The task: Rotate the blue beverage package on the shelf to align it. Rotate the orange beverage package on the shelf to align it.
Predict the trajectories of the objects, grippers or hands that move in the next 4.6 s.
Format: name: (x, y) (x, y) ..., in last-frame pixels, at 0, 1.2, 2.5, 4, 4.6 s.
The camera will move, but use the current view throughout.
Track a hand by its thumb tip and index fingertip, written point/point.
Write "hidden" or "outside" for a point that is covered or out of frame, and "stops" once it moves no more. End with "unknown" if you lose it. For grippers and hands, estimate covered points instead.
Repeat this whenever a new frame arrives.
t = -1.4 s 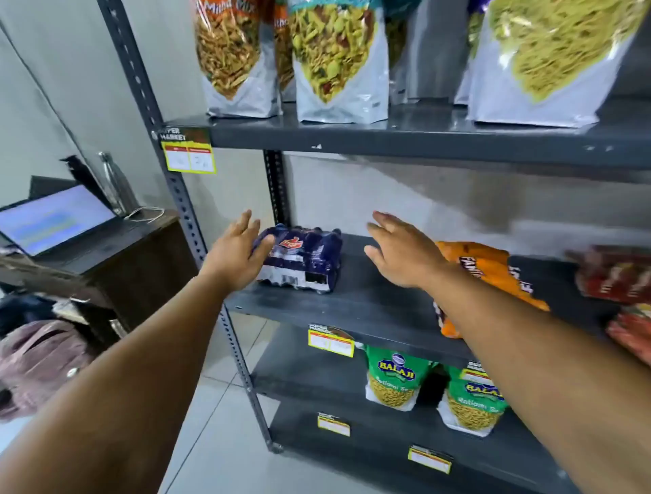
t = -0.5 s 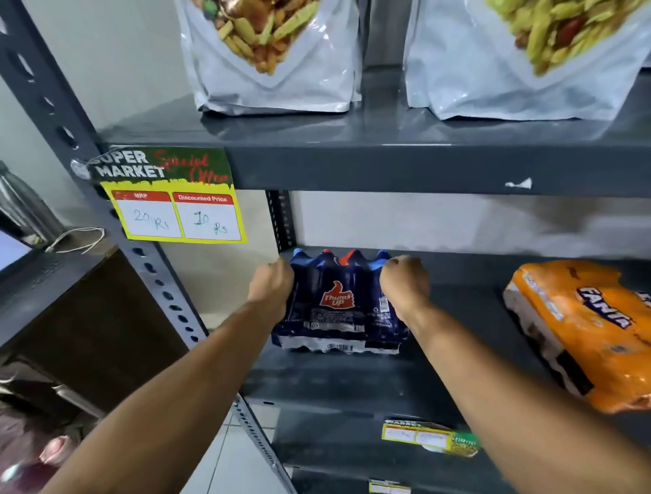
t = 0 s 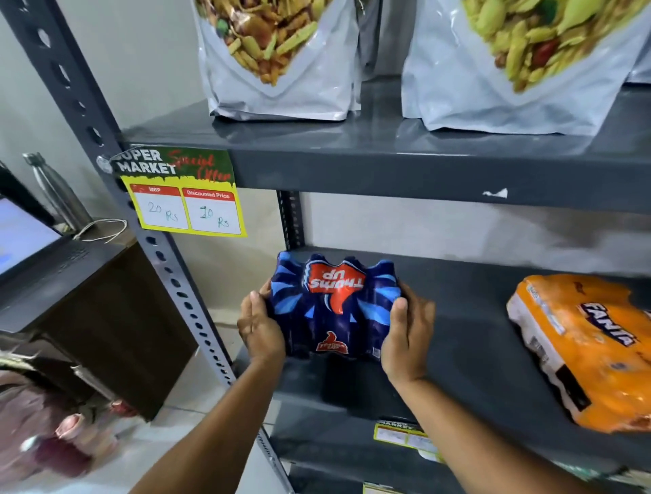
blue Thums Up bottle pack: (334, 308) (344, 321) (321, 321) (278, 313) (278, 313)
orange Fanta bottle pack: (588, 346) (588, 346) (588, 346) (604, 352) (591, 327)
left hand: (253, 294)/(274, 300) (308, 238)/(324, 249) (253, 296)/(285, 308) (588, 299)/(547, 292) (546, 302)/(545, 311)
right hand: (406, 296)/(392, 281) (409, 266)/(404, 273) (370, 310)/(369, 287) outside outside/(640, 287)

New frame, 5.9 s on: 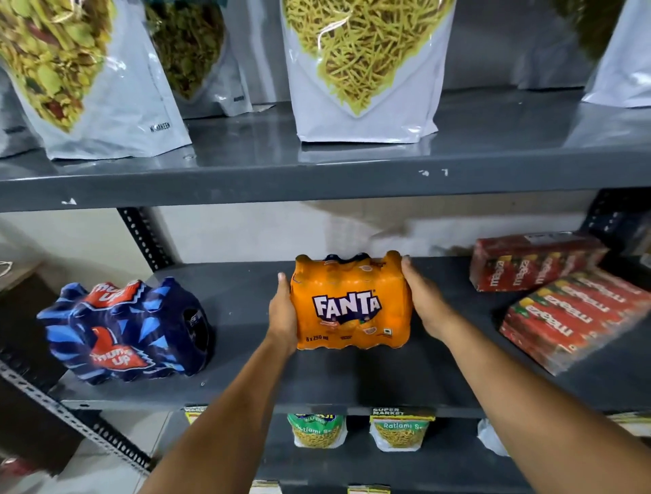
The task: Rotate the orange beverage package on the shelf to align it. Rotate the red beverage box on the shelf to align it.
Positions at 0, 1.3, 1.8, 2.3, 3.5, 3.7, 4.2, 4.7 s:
orange Fanta bottle pack: (351, 304) (358, 323) stops
red Maaza carton pack: (575, 319) (575, 319) (575, 319) (591, 317) outside (649, 333) (642, 334) outside
left hand: (282, 272)/(313, 284) (343, 214)/(335, 218) (532, 268)/(507, 269) (546, 324)/(560, 333) (634, 375)/(573, 335) (588, 323)/(554, 307) (565, 319)/(548, 307) (559, 322)/(548, 320)
right hand: (403, 255)/(390, 260) (445, 243)/(451, 224) (615, 274)/(621, 278) (597, 276)/(600, 291) outside outside outside outside

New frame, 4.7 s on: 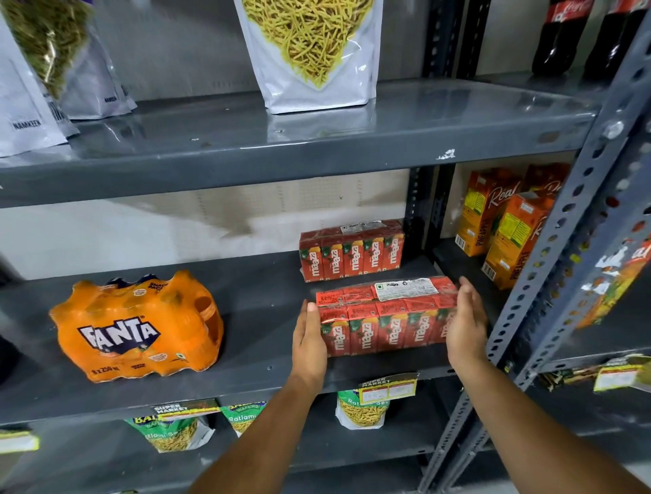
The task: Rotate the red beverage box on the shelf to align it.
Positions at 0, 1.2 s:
left hand: (317, 306)/(327, 304) (182, 331)/(159, 311)
right hand: (466, 288)/(459, 277) (318, 297)/(316, 268)

